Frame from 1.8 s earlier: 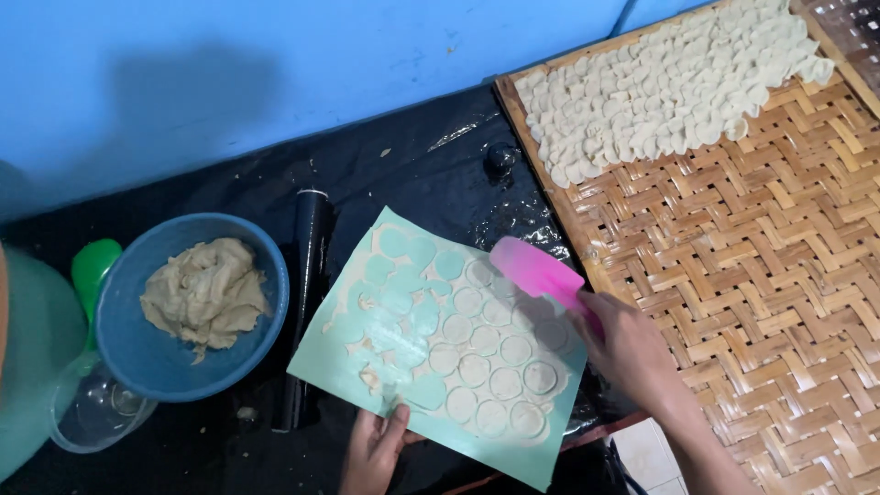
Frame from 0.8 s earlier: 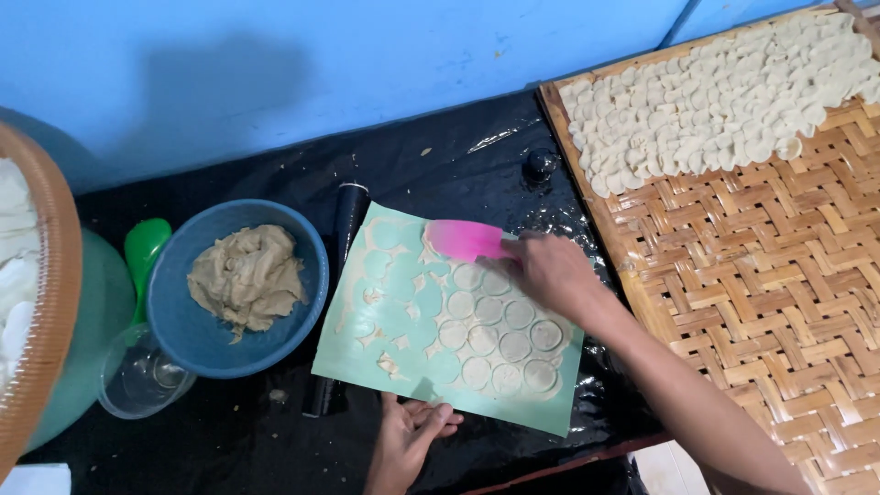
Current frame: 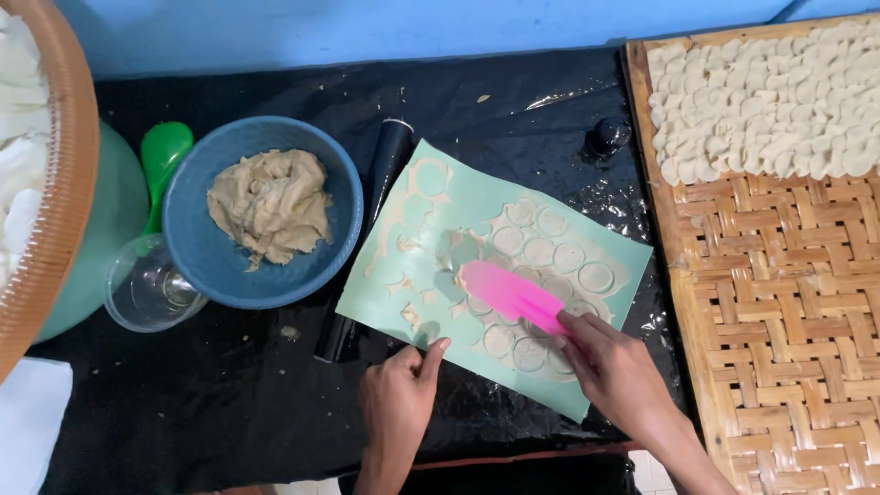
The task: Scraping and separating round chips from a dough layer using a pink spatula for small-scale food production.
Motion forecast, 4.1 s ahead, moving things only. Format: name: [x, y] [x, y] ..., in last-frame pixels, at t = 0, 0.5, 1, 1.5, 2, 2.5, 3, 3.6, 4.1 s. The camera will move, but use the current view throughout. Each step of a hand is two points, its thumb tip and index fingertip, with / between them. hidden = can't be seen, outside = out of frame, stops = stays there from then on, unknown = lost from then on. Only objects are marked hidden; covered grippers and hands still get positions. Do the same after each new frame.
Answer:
pink spatula: [517, 297] [498, 329] [479, 329] [489, 313] [478, 318] [475, 325] [475, 323] [508, 305] [556, 329]
left hand: [444, 345]/[415, 382] [444, 323]/[417, 331] [448, 328]/[410, 328] [443, 326]/[425, 340] [442, 329]/[421, 345] [444, 333]/[422, 328] [449, 325]/[417, 334] [429, 317]/[431, 306] [492, 192]/[487, 147]
right hand: [560, 340]/[562, 318] [548, 365]/[540, 342] [534, 362]/[510, 321] [535, 354]/[531, 333] [543, 366]/[510, 321] [520, 368]/[515, 344] [525, 359]/[513, 320] [547, 354]/[549, 332] [585, 387]/[588, 369]

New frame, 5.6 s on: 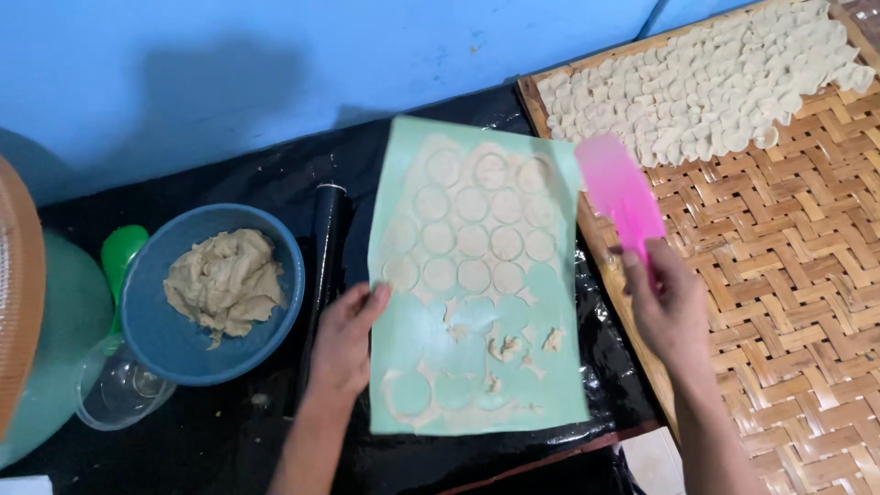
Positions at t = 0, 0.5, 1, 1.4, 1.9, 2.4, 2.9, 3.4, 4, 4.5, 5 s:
pink spatula: [626, 198] [560, 277] [487, 329] [477, 337] [477, 339] [535, 320] [583, 306] [606, 297] [550, 268] [536, 265] [556, 264]
green plastic sheet with cut dough: [477, 275] [474, 266] [486, 259] [487, 259] [487, 257] [487, 257] [489, 263] [477, 264] [470, 265] stops
round dough chip: hidden hidden hidden hidden hidden hidden hidden [496, 251] [496, 251] [494, 252] [516, 242]
left hand: [383, 294]/[389, 293] [417, 324]/[417, 293] [432, 319]/[420, 335] [435, 323]/[430, 342] [435, 326]/[433, 343] [444, 320]/[409, 310] [437, 322]/[420, 323] [406, 316]/[394, 302] [416, 318]/[412, 293] stops
right hand: [630, 254]/[619, 247] [585, 319]/[583, 317] [526, 383]/[527, 357] [515, 391]/[517, 362] [517, 394]/[518, 360] [564, 375]/[570, 350] [608, 362]/[618, 340] [624, 353]/[637, 347] [578, 310]/[583, 300] [571, 305]/[577, 294] [587, 310]/[579, 311]

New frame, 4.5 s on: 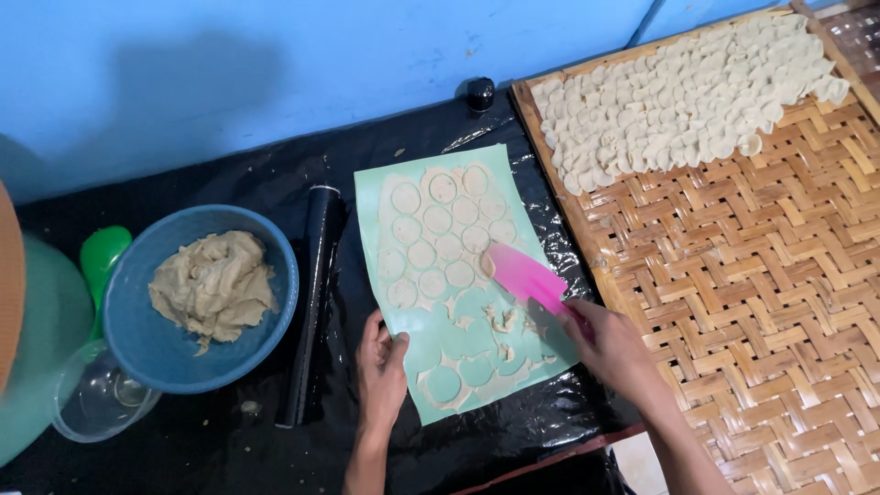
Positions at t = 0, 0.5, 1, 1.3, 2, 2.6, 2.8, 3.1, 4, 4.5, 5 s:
pink spatula: [528, 278] [547, 277] [622, 220] [626, 218] [551, 277] [551, 277] [549, 276] [540, 278] [633, 221] [657, 217] [585, 281]
green plastic sheet with cut dough: [462, 278] [461, 279] [477, 297] stops
round dough chip: [487, 264] [509, 254] [582, 191] [583, 192] [584, 197] [584, 197] [584, 197] [584, 197] hidden hidden hidden
round dough chip: [474, 238] [474, 238] [474, 238] [474, 238] [474, 238] [474, 238] [474, 238] [515, 257] [604, 188] [598, 193] [598, 193]
right hand: [563, 318]/[568, 307] [579, 323]/[570, 324] [643, 260]/[647, 255] [641, 255]/[650, 251] [580, 326]/[586, 307] [576, 326]/[581, 307] [573, 322]/[579, 304] [568, 322]/[572, 305] [650, 264]/[658, 254] [660, 268]/[673, 253] [603, 324]/[610, 307]

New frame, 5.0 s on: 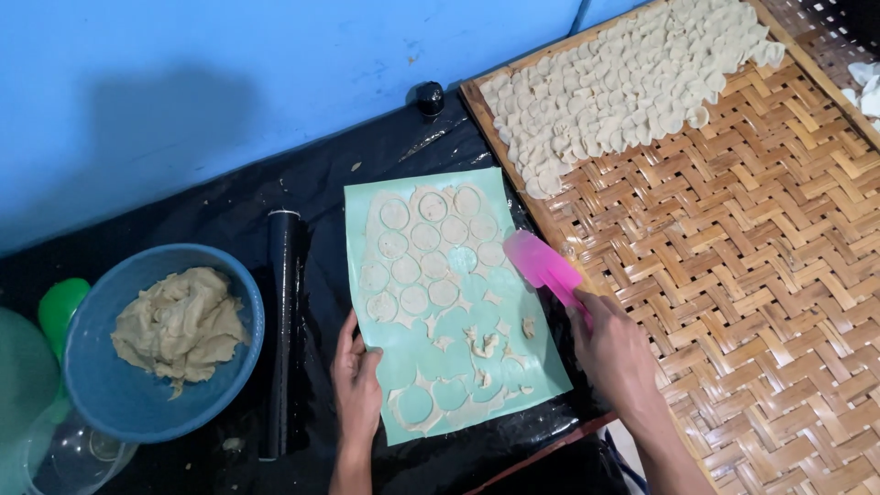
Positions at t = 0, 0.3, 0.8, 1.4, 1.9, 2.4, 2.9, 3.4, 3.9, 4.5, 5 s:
pink spatula: [547, 269] [537, 271] [530, 270] [543, 267] [539, 279] [596, 224] [607, 196] [563, 227] [501, 295] [521, 277] [495, 295]
round dough chip: [491, 254] [490, 255] [492, 247] [505, 245] [499, 253] [555, 192] [567, 173] [561, 174] hidden hidden hidden
right hand: [569, 310]/[575, 292] [565, 311]/[571, 294] [561, 312]/[557, 304] [571, 310]/[567, 304] [580, 324]/[566, 322] [614, 271]/[622, 258] [621, 234]/[630, 226] [592, 270]/[600, 254] [536, 337]/[541, 317] [545, 324]/[555, 309] [528, 329]/[536, 314]

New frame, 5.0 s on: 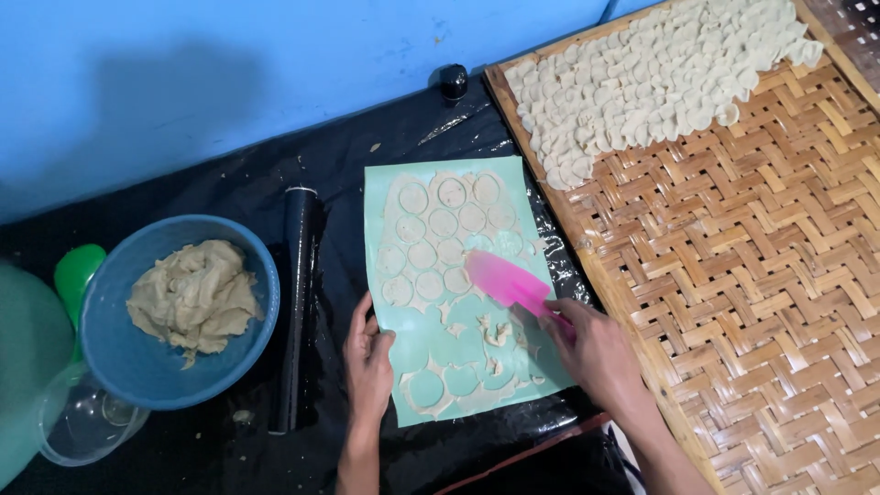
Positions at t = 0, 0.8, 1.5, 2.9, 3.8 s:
pink spatula: [512, 285] [534, 262] [634, 186] [506, 279] [515, 279]
round dough chip: [451, 252] [492, 241] [601, 157] [589, 163] [589, 163]
left hand: [390, 330]/[378, 288] [393, 332]/[378, 291] [393, 331]/[379, 292] [361, 246]/[373, 229] [364, 249]/[373, 230]
right hand: [543, 321]/[551, 307] [568, 309]/[563, 305] [646, 224]/[653, 217] [537, 326]/[542, 305] [541, 323]/[551, 312]

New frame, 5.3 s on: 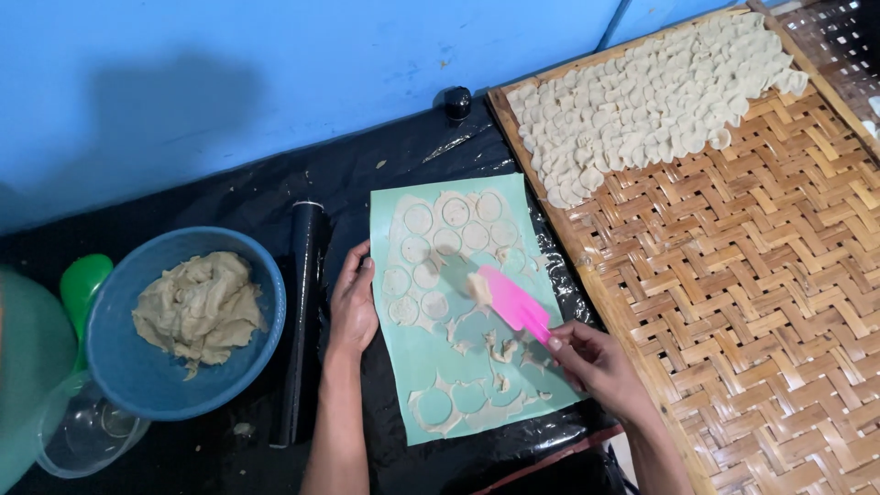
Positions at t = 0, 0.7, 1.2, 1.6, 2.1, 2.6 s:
pink spatula: [516, 305] [588, 262] [643, 193] [651, 194] [512, 278] [482, 300]
round dough chip: [478, 287] [551, 234] [614, 164] [614, 167] hidden hidden
right hand: [553, 344]/[546, 344] [605, 309]/[608, 305] [654, 228]/[663, 227] [665, 238]/[674, 222] [554, 319]/[558, 303] [517, 340]/[518, 321]

